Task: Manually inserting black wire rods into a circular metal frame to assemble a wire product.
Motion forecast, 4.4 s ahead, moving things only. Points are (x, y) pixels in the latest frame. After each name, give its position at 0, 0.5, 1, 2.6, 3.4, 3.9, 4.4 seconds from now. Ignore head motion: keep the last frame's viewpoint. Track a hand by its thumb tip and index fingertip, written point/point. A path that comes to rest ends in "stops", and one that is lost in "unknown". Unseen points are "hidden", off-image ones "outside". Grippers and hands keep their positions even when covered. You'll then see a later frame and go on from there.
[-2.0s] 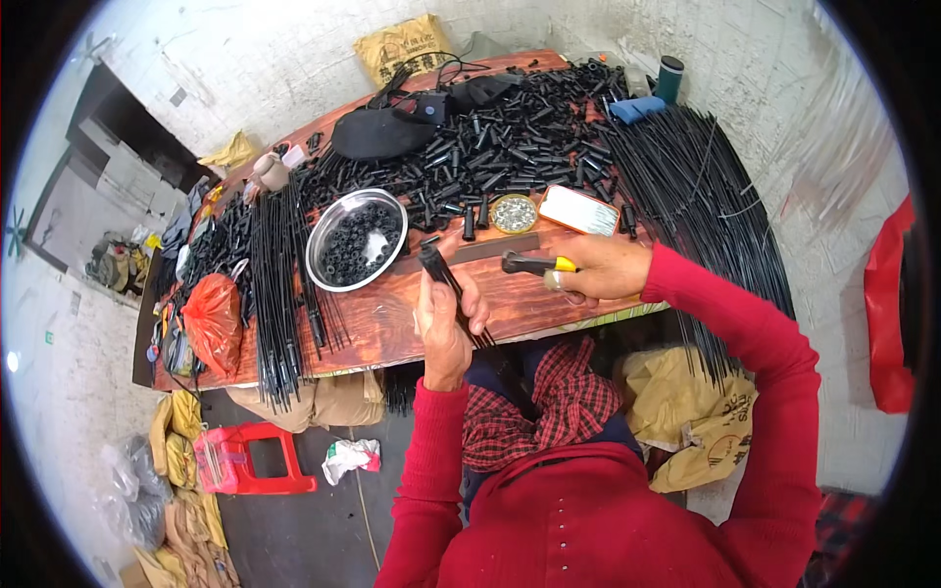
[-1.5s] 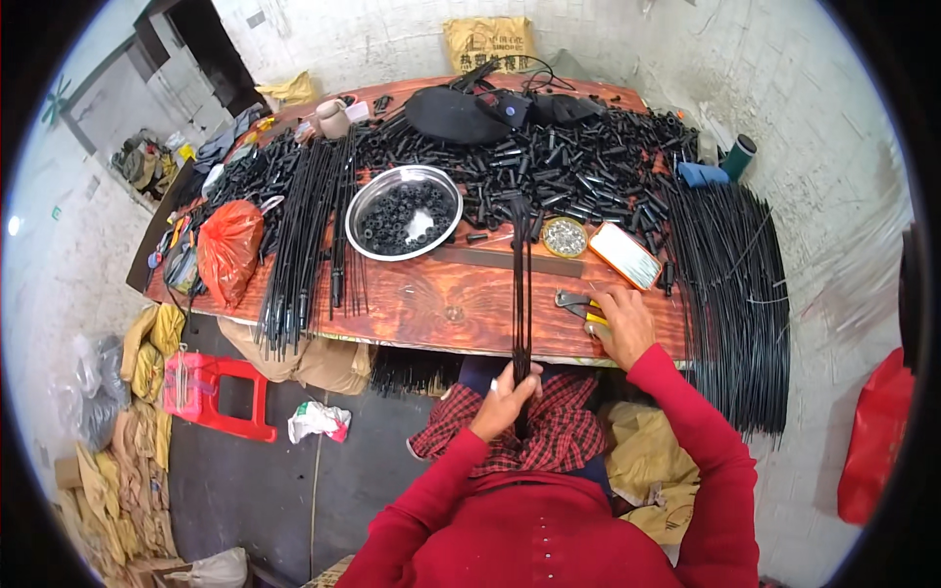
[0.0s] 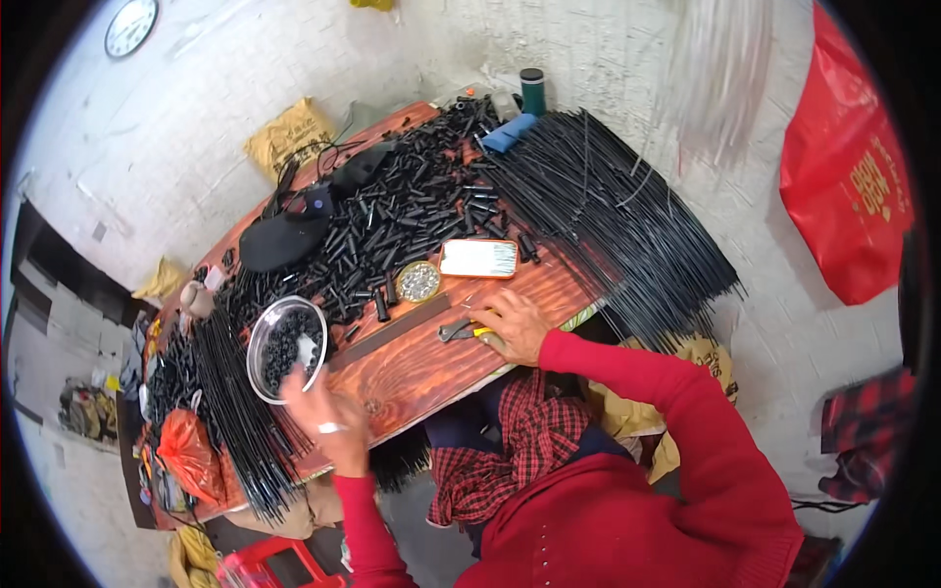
bunch of hinged black rods: hidden hidden (586, 242) (579, 251) (579, 184) (566, 115) (518, 155)
left hand: (326, 396)/(318, 368) (406, 365)/(408, 353) stops
right hand: (485, 337)/(475, 312) (580, 264)/(591, 250) (583, 238)/(593, 240) (570, 240)/(576, 251) (573, 169)/(560, 175) (562, 116)/(547, 118) (523, 207)/(511, 210)

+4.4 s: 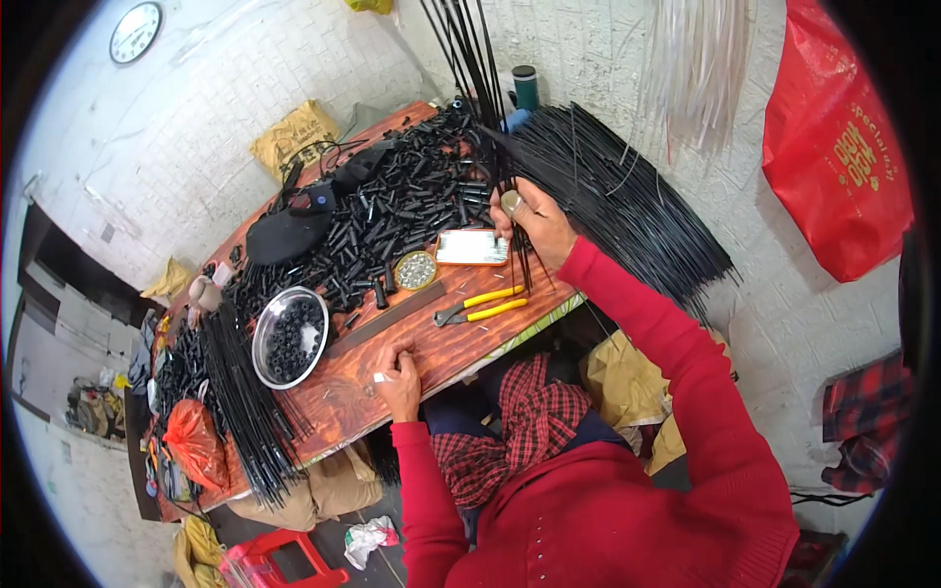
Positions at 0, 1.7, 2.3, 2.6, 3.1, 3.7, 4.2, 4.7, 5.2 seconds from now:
bunch of hinged black rods: (497, 147) (438, 353) (522, 260) (531, 292) (435, 336) (423, 338) (409, 352) (402, 356) (410, 355)
left hand: (401, 354)/(408, 345) (435, 375)/(446, 379) (371, 403)/(372, 385) (376, 407)/(384, 386) (390, 391)/(404, 373) (399, 378)/(416, 368) (405, 373)/(422, 363) (421, 372)/(429, 378) (425, 369)/(434, 364)
right hand: (503, 194)/(493, 199) (483, 356)/(477, 369) (558, 276)/(524, 281) (549, 308)/(524, 312) (488, 372)/(477, 376) (474, 368)/(462, 371) (465, 384)/(451, 378) (461, 384)/(472, 378) (466, 377)/(474, 377)

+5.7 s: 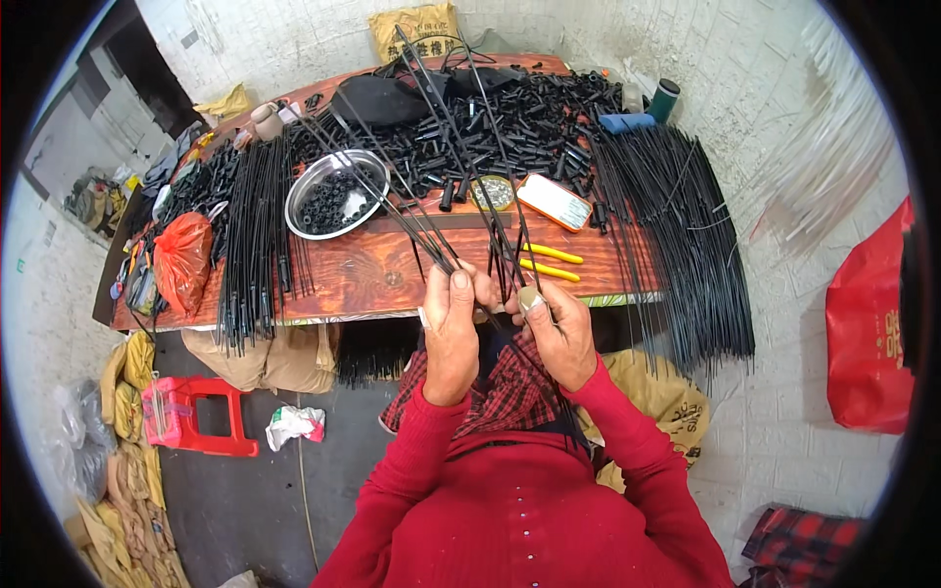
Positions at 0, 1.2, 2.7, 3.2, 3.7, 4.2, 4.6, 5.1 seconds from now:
bunch of hinged black rods: (490, 250) (481, 261) (486, 268) (484, 303) (471, 314) (474, 309) (484, 308) (485, 311)
left hand: (459, 268)/(476, 273) (489, 274)/(490, 274) (495, 294)/(520, 277) (495, 323)/(513, 286) (486, 343)/(470, 270) (487, 316)/(497, 275) (503, 322)/(512, 277) (507, 332)/(514, 285)
right hand: (528, 296)/(516, 306) (513, 308)/(515, 303) (524, 319)/(514, 311) (526, 341)/(504, 357) (507, 345)/(496, 367) (506, 325)/(485, 356) (503, 324)/(477, 345) (503, 333)/(475, 351)

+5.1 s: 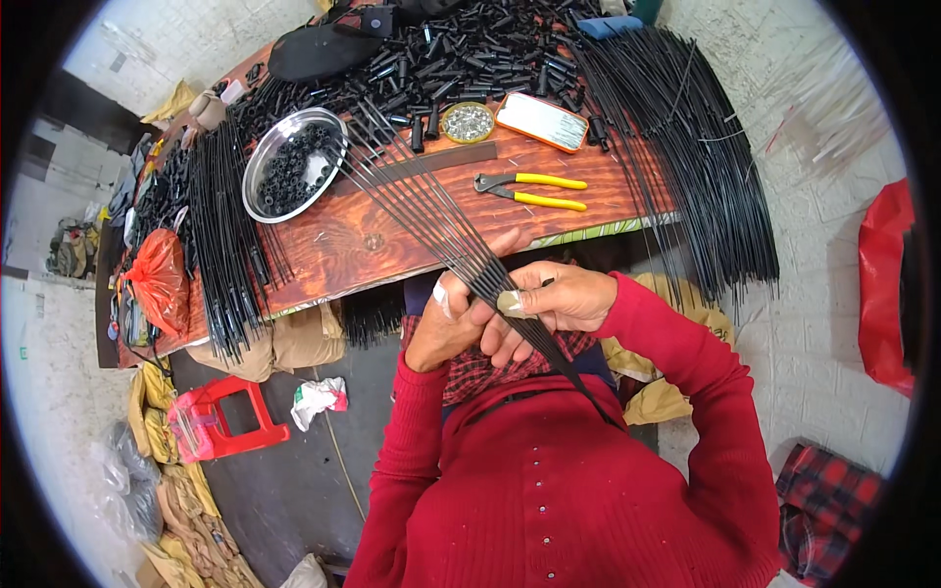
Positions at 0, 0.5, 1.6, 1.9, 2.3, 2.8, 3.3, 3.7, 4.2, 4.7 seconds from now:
bunch of hinged black rods: (482, 272) (484, 271) (487, 267) (480, 220) (449, 179) (481, 171) (479, 173) (458, 187) (402, 156) (438, 230)
left hand: (513, 296)/(512, 232) (510, 298)/(505, 229) (521, 304)/(520, 269) (486, 253)/(498, 264) (434, 160)/(442, 134) (421, 171)/(437, 133) (422, 171)/(443, 133) (451, 179)/(461, 145) (432, 149)/(447, 132) (456, 209)/(474, 187)
right hand: (508, 298)/(479, 319) (507, 298)/(479, 320) (508, 294)/(481, 314) (509, 254)/(476, 283) (456, 198)/(440, 211) (482, 190)/(458, 206) (484, 191)/(463, 206) (463, 208)/(447, 225) (450, 250)/(439, 261) (459, 292)/(455, 287)

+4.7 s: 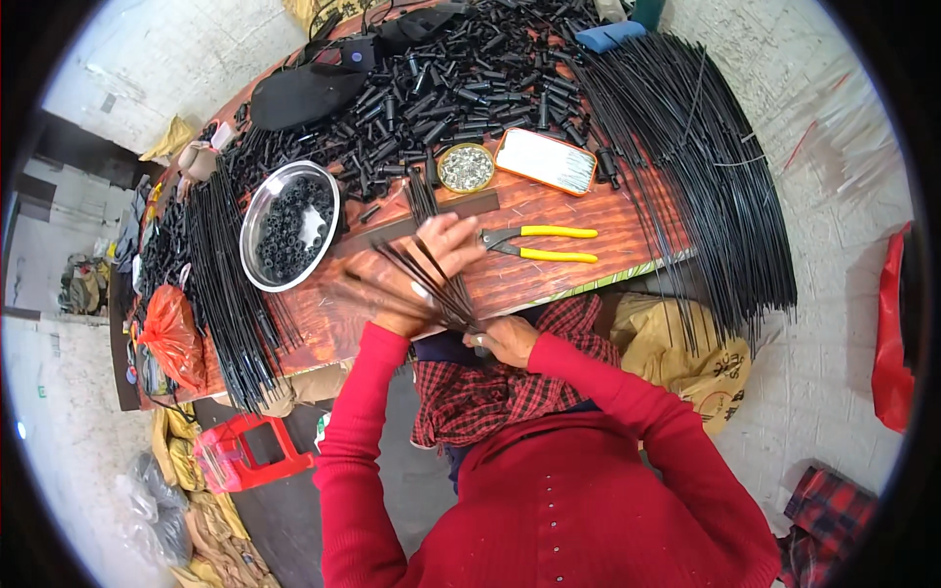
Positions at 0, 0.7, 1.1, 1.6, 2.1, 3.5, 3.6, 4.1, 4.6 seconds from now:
bunch of hinged black rods: (441, 287) (445, 298) (453, 318) (449, 314) (442, 314) (449, 318) stops
left hand: (456, 270)/(474, 245) (414, 309)/(438, 256) (454, 355)/(405, 301) (431, 286)/(418, 294) (414, 287)/(409, 284) (465, 352)/(459, 286) (466, 333)/(470, 281) (466, 319)/(468, 273) (451, 311)/(459, 269)
right hand: (469, 343)/(465, 337) (472, 328)/(461, 318) (479, 313)/(470, 294) (476, 318)/(465, 299) (478, 327)/(466, 310) (470, 324)/(459, 306) (466, 319)/(456, 299) (465, 320)/(460, 285) (459, 323)/(454, 295)

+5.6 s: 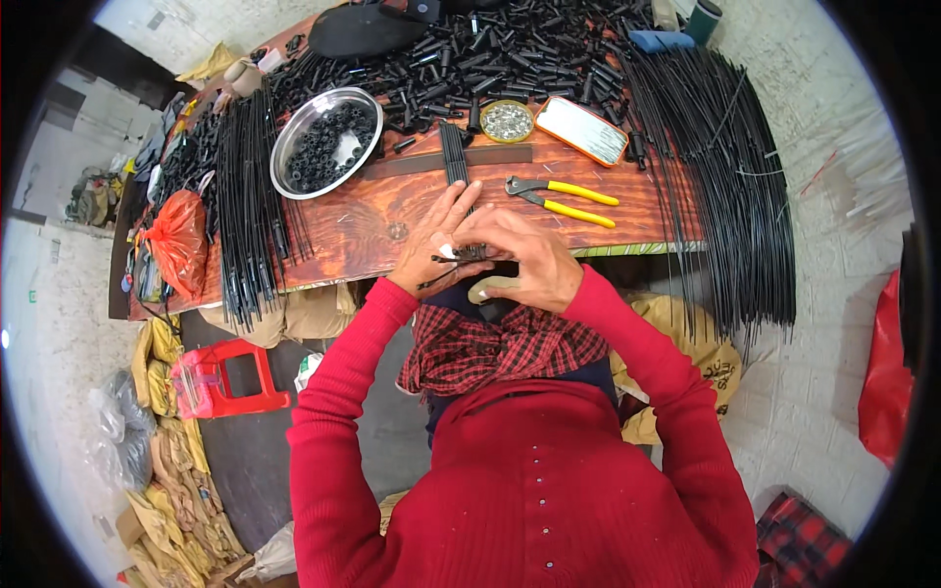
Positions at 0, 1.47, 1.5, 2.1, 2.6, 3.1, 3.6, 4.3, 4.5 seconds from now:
bunch of hinged black rods: (465, 243) (453, 207) (455, 206) (463, 207) (464, 209) (451, 208) stops
short silver wire: hidden hidden hidden hidden (572, 123) (492, 204) stops
left hand: (487, 264)/(488, 210) (456, 231)/(459, 210) (456, 232)/(461, 211) (453, 230)/(459, 207) (460, 231)/(465, 210) (461, 228)/(471, 202) (463, 231)/(471, 207) (473, 230)/(483, 202) (477, 230)/(486, 200)
right hand: (478, 291)/(469, 244) (459, 258)/(452, 233) (460, 260)/(454, 235) (574, 127)/(577, 125) (582, 117)/(583, 114) (554, 198)/(522, 190) (544, 202)/(516, 194) (547, 202)/(524, 188) (549, 201)/(522, 188)

